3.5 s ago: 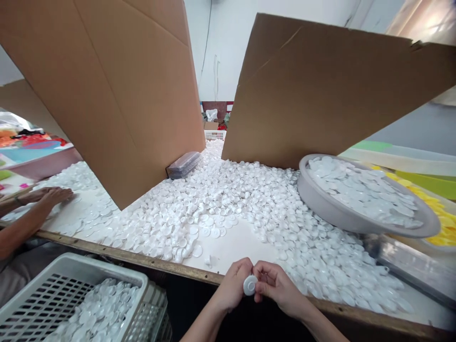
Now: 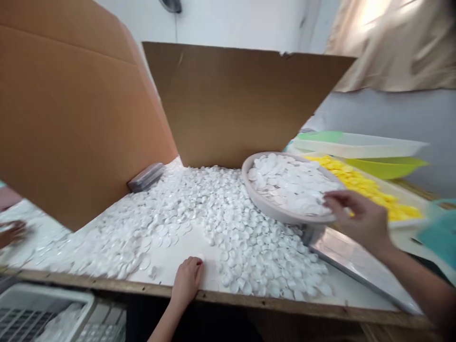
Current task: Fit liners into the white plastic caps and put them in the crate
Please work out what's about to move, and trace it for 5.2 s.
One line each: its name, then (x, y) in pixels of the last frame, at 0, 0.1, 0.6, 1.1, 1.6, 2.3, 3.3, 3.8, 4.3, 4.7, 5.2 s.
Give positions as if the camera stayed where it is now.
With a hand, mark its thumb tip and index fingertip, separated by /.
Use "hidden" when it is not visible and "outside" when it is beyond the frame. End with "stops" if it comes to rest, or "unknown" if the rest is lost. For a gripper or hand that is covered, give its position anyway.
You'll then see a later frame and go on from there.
white plastic cap: hidden (199, 258) (197, 260) (178, 262) (188, 251) hidden hidden hidden hidden hidden hidden
left hand: (201, 263)/(203, 263) (200, 263)/(202, 264) (199, 265)/(196, 253) (184, 259)/(184, 257) (191, 246)/(192, 246) (197, 236)/(195, 237) (196, 233)/(197, 229) (74, 279)/(73, 282) (198, 240)/(203, 230) (191, 257)/(190, 245) (193, 261)/(190, 243)
right hand: (307, 210)/(305, 202) (276, 226)/(272, 221) (209, 244)/(207, 242) (195, 248)/(195, 249) (201, 246)/(196, 241) (202, 251)/(200, 248) (204, 252)/(207, 255) (176, 250)/(171, 243) unknown

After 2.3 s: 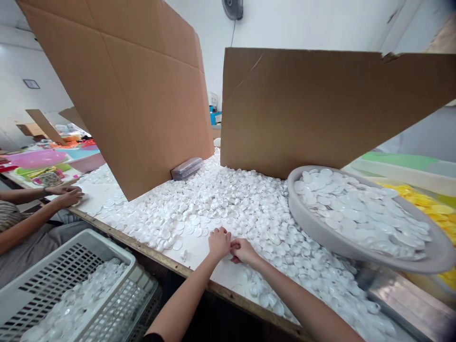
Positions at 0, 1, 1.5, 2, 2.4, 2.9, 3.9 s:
left hand: (228, 235)/(225, 235) (228, 233)/(228, 229) (133, 239)/(130, 241) (229, 239)/(235, 231) (221, 254)/(221, 242) (222, 258)/(221, 240) (224, 242)/(220, 232)
right hand: (231, 252)/(229, 248) (233, 253)/(236, 257) (208, 242)/(203, 234) unknown

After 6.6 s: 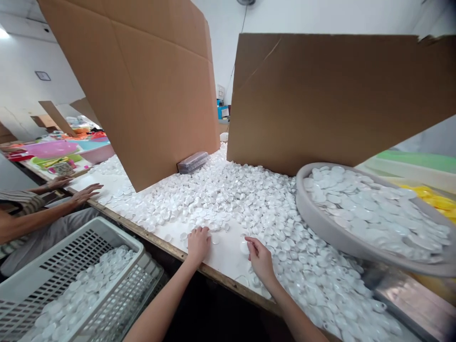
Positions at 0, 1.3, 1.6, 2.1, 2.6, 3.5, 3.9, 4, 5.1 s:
white plastic cap: hidden hidden hidden hidden hidden (224, 245) (231, 245) (234, 248) hidden
left hand: (209, 236)/(210, 230) (233, 229)/(233, 227) (232, 231)/(234, 228) (237, 231)/(235, 233) (141, 224)/(135, 222) (224, 249)/(222, 240) (228, 241)/(226, 238) (232, 244)/(229, 241) (236, 235)/(238, 230)
right hand: (250, 243)/(246, 239) (233, 252)/(234, 249) (236, 255)/(238, 254) (236, 255)/(237, 256) (250, 222)/(248, 223) (242, 247)/(234, 240) (240, 249)/(237, 237) (240, 242)/(237, 237) (240, 252)/(244, 256)

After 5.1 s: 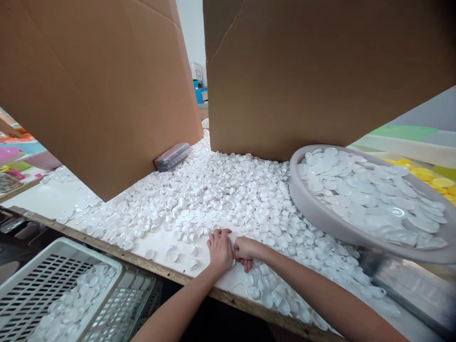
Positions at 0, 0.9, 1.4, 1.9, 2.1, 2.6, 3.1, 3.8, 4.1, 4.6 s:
left hand: (228, 239)/(230, 232) (208, 257)/(215, 270) (101, 279)/(93, 277) (230, 225)/(232, 216) (225, 227)/(227, 219) (214, 231)/(214, 226) (208, 229)/(206, 214) (220, 249)/(216, 234) (215, 227)/(214, 233) (218, 228)/(219, 226)
right hand: (234, 257)/(239, 263) (218, 276)/(215, 271) (214, 238)/(211, 223) (233, 274)/(225, 264) (240, 273)/(232, 263) (241, 253)/(236, 244) (239, 248)/(235, 241) (218, 239)/(218, 236) (217, 245)/(219, 243) (226, 254)/(225, 249)

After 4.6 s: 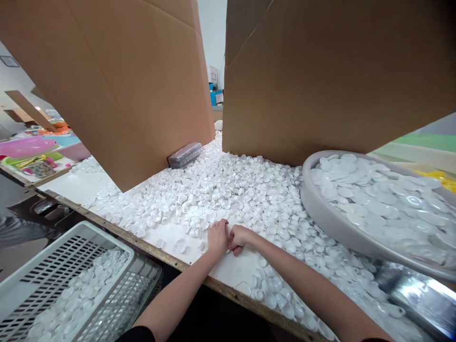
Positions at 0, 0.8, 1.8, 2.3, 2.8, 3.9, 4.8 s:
left hand: (226, 225)/(226, 224) (149, 239)/(147, 236) unknown
right hand: (231, 251)/(231, 247) (225, 243)/(222, 238) unknown

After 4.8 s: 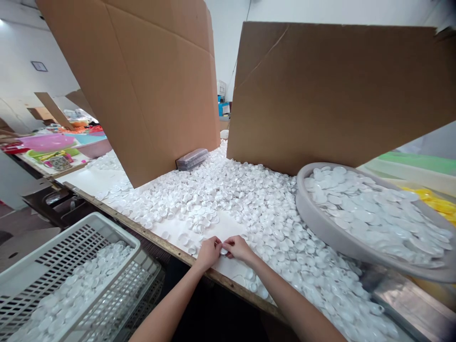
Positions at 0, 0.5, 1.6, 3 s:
left hand: (220, 243)/(220, 245) (222, 230)/(224, 230) (203, 222)/(204, 216) (222, 248)/(223, 236)

